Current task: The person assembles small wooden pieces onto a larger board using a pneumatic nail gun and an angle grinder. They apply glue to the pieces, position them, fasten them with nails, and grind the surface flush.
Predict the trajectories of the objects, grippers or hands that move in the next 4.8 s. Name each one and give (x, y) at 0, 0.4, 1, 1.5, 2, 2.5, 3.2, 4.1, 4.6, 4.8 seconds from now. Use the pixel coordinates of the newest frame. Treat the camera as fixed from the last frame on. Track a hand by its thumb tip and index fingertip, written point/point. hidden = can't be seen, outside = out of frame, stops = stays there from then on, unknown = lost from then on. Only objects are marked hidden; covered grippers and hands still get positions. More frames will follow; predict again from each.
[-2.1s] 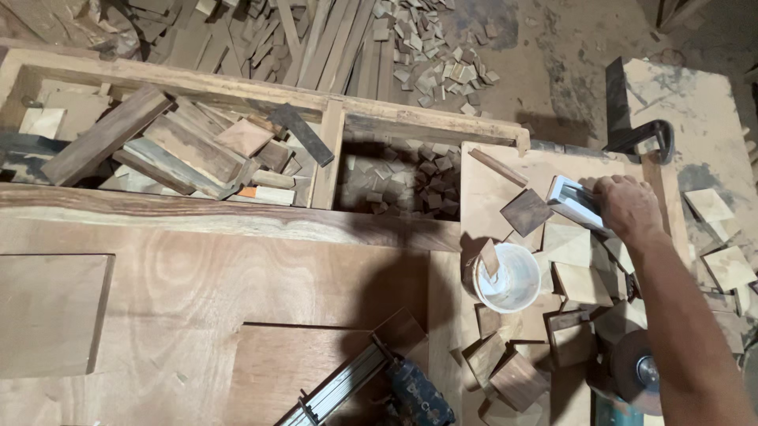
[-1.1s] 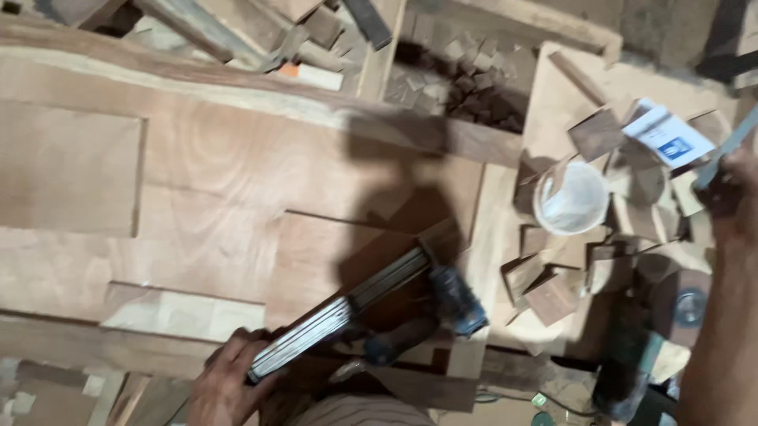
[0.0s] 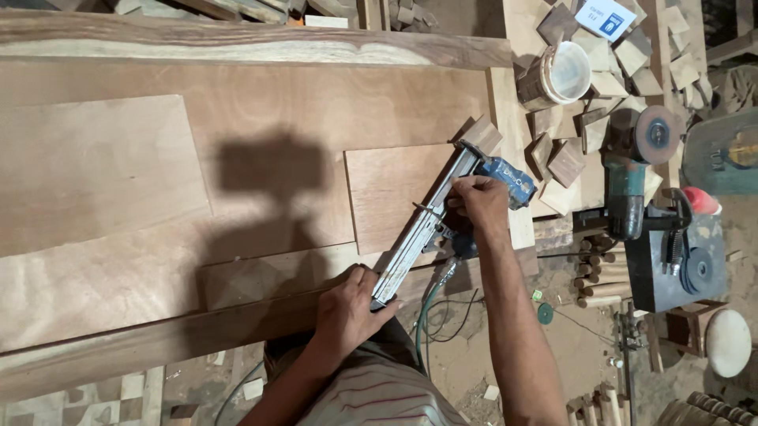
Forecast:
blue pneumatic nail gun: (456, 207) (453, 208) (457, 205) (459, 204) (459, 204) (461, 201) (524, 178) (379, 246) (376, 233) (371, 229)
left hand: (397, 305)/(368, 284) (399, 304)/(368, 282) (397, 304)/(371, 281) (402, 302)/(375, 284) (399, 322)/(382, 287) (428, 321)/(410, 265) (319, 294)/(327, 280) (201, 257)/(207, 231) (196, 260)/(202, 225) (198, 255)/(191, 217)
right hand: (456, 179)/(454, 187) (453, 178)/(457, 183) (452, 183)/(465, 173) (454, 209)/(456, 181) (470, 195)/(477, 166) (489, 197)/(485, 202) (547, 221)/(535, 213) (305, 278)/(318, 280) (296, 266)/(313, 273) (287, 264)/(301, 267)

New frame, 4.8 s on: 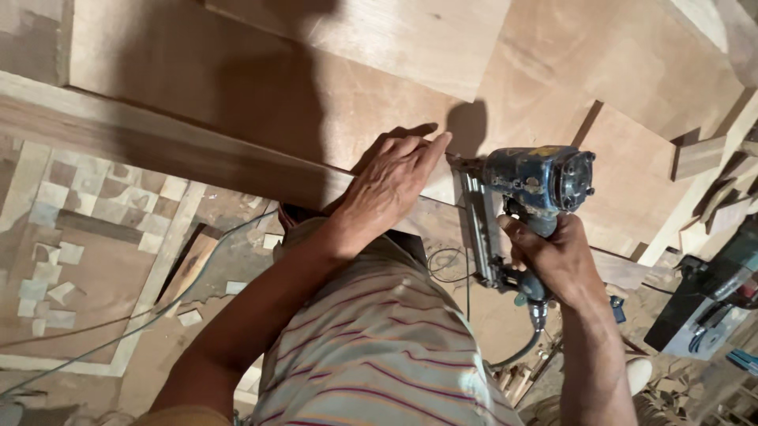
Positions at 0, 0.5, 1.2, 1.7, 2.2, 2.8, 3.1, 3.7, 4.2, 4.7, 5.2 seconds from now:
blue pneumatic nail gun: (521, 204) (495, 213) (545, 256) (525, 226) (502, 239) (619, 267) (641, 223) (722, 255) (641, 365) (594, 372) (644, 235)
reddish plywood panel: (634, 178) (634, 178) (634, 178) (634, 178) (634, 178) (634, 178) (634, 178) (627, 196) (591, 170) (617, 92) (625, 94)
striped wooden block: (699, 157) (699, 157) (699, 157) (699, 157) (699, 157) (699, 157) (699, 157) (699, 157) (682, 158) (706, 69) (710, 74)
left hand: (412, 167)/(441, 130) (408, 168)/(438, 124) (408, 178)/(443, 141) (423, 184)/(457, 156) (433, 178)/(461, 158) (481, 217)/(498, 186) (512, 219)/(523, 189) (547, 226)/(570, 182) (538, 215)/(568, 167) (532, 128)/(570, 77) (530, 208)/(543, 174)
right hand: (508, 226)/(511, 233) (495, 248)/(489, 247) (528, 270)/(531, 269) (512, 249)/(514, 258) (496, 276)/(497, 277) (584, 281)/(596, 288) (622, 253)/(650, 233) (686, 267)/(684, 269) (626, 362)/(621, 364) (584, 370)/(577, 370) (650, 227)/(625, 230)

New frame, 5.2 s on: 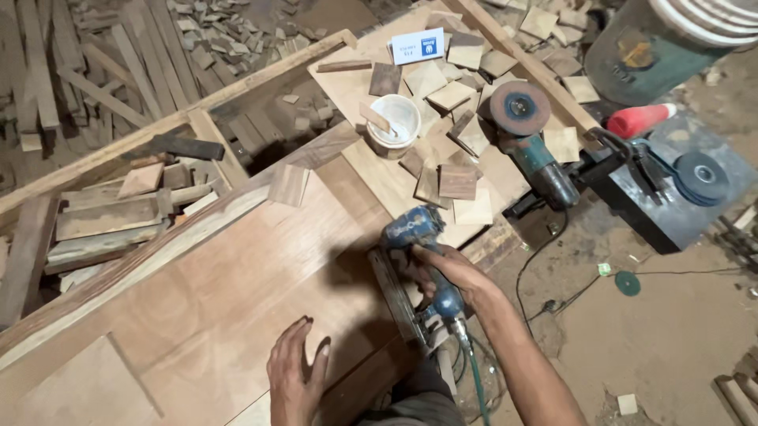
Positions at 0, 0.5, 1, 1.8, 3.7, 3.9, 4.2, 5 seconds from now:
blue pneumatic nail gun: (415, 260) (410, 236) (426, 229) stops
dark square wooden tile: (385, 79) (385, 79) (385, 79) (385, 79) (411, 244) (399, 270) (382, 279) (402, 261)
bunch of wooden tiles: (462, 50) (462, 50) (462, 50) (462, 50) (462, 50) (462, 50) (462, 50) (483, 46)
left hand: (326, 347)/(305, 321) (359, 318)/(356, 314) (447, 266)/(443, 279) (428, 290)/(430, 285) (409, 212)/(402, 207) (405, 260)/(390, 245) (381, 286)/(365, 267) (412, 251)/(392, 238)
right hand: (415, 249)/(414, 264) (423, 242)/(433, 226) (525, 242)/(517, 228) (498, 239)/(493, 226) (487, 176)/(465, 169) (466, 25)/(470, 3) (454, 47)/(458, 28) (497, 67)/(481, 35)

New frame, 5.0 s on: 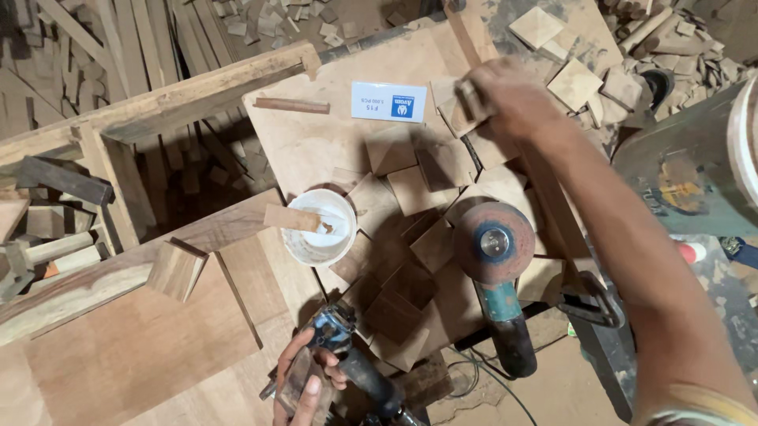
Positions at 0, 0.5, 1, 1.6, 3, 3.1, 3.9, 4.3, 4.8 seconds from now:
dark square wooden tile: (302, 381) (294, 383) (281, 371) (271, 361) hidden hidden outside (265, 425) (274, 420)
bunch of wooden tiles: (464, 104) (465, 67) (411, 83) (495, 115) outside outside outside outside outside
pale square wooden tile: hidden hidden hidden hidden hidden hidden (551, 73) (489, 51) (457, 69)
left hand: (315, 371)/(307, 334) (308, 378)/(298, 338) (302, 349)/(312, 324) (269, 327)/(294, 323) outside/(319, 400) outside/(321, 400) outside/(293, 381) (289, 382)/(311, 393) (293, 399)/(318, 388)
right hand: (482, 127)/(468, 82) (459, 91)/(479, 44) (422, 82)/(424, 81) (470, 147)/(510, 99) outside outside (429, 179)/(423, 135) (491, 59)/(506, 36) (427, 150)/(418, 89)

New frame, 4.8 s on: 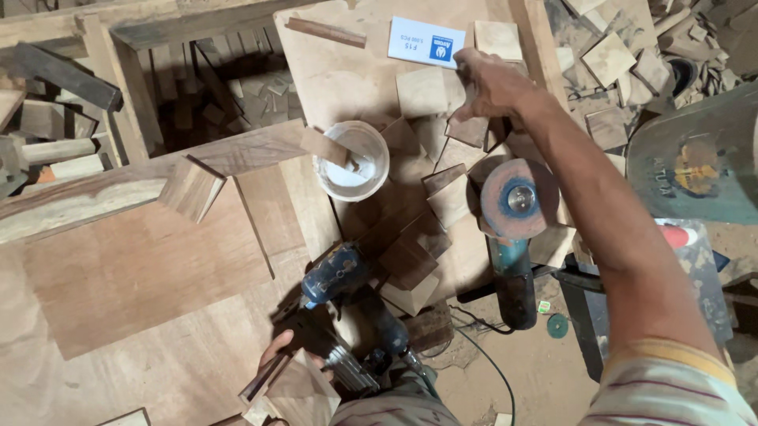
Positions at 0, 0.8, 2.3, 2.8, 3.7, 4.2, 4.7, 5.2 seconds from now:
wooden glue spreader: (327, 148) (327, 148) (327, 148) (327, 148) (314, 150) (382, 151) (361, 154) (380, 165)
dark square wooden tile: (263, 376) (259, 341) outside outside (313, 296) (358, 223) stops
bunch of wooden tiles: (298, 393) (289, 366) outside stops
small stack of pale wooden tiles: hidden (511, 38) outside (15, 342) stops
left hand: (278, 358)/(303, 349) (275, 383)/(279, 350) (18, 375)/outside outside/(98, 375) (336, 324)/(317, 253) (357, 264)/(347, 191) (360, 262)/(352, 201) (366, 257)/(345, 196)
right hand: (452, 124)/(454, 58) (495, 56)/(504, 23) (34, 364)/outside outside/(143, 399) (320, 154)/(322, 133) (395, 148)/(383, 123) (386, 170)/(361, 155) (406, 143)/(405, 144)

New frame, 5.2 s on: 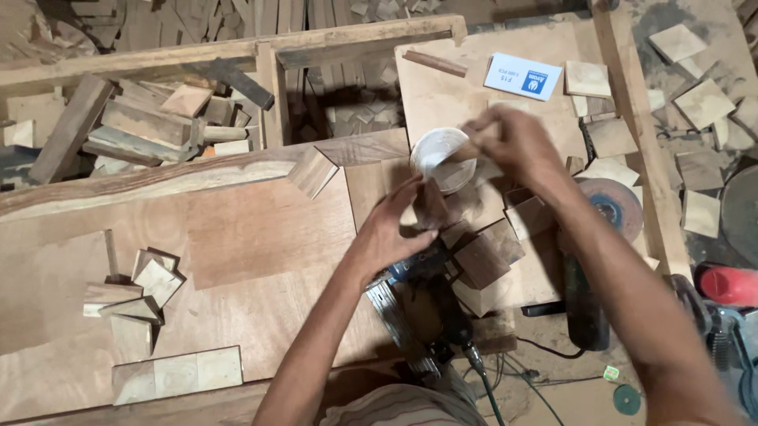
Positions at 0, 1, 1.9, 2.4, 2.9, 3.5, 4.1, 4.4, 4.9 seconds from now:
wooden glue spreader: (456, 154) (476, 196) (421, 227) (422, 258) (422, 270) (470, 256) (437, 251) (367, 254) (367, 267)
dark square wooden tile: (431, 204) (454, 184) (369, 216) (270, 321) (261, 320) (238, 343) stops
light square wooden tile: (133, 337) (133, 337) (133, 337) (133, 337) (133, 337) (133, 337) (170, 306) (195, 308) (226, 287)
left hand: (434, 237)/(422, 179) (442, 205)/(434, 156) (398, 230)/(395, 188) (288, 327)/(289, 286) (277, 318)/(286, 290) (255, 295)/(239, 274) (165, 295)/(147, 291) (226, 295)/(199, 277) (254, 303)/(241, 265)
right hand: (481, 137)/(479, 140) (496, 224)/(497, 214) (471, 256)/(472, 245) (458, 272)/(471, 264) (462, 291)/(478, 282) (485, 274)/(492, 249) (453, 283)/(460, 267) (400, 280)/(393, 256) (401, 289)/(394, 268)

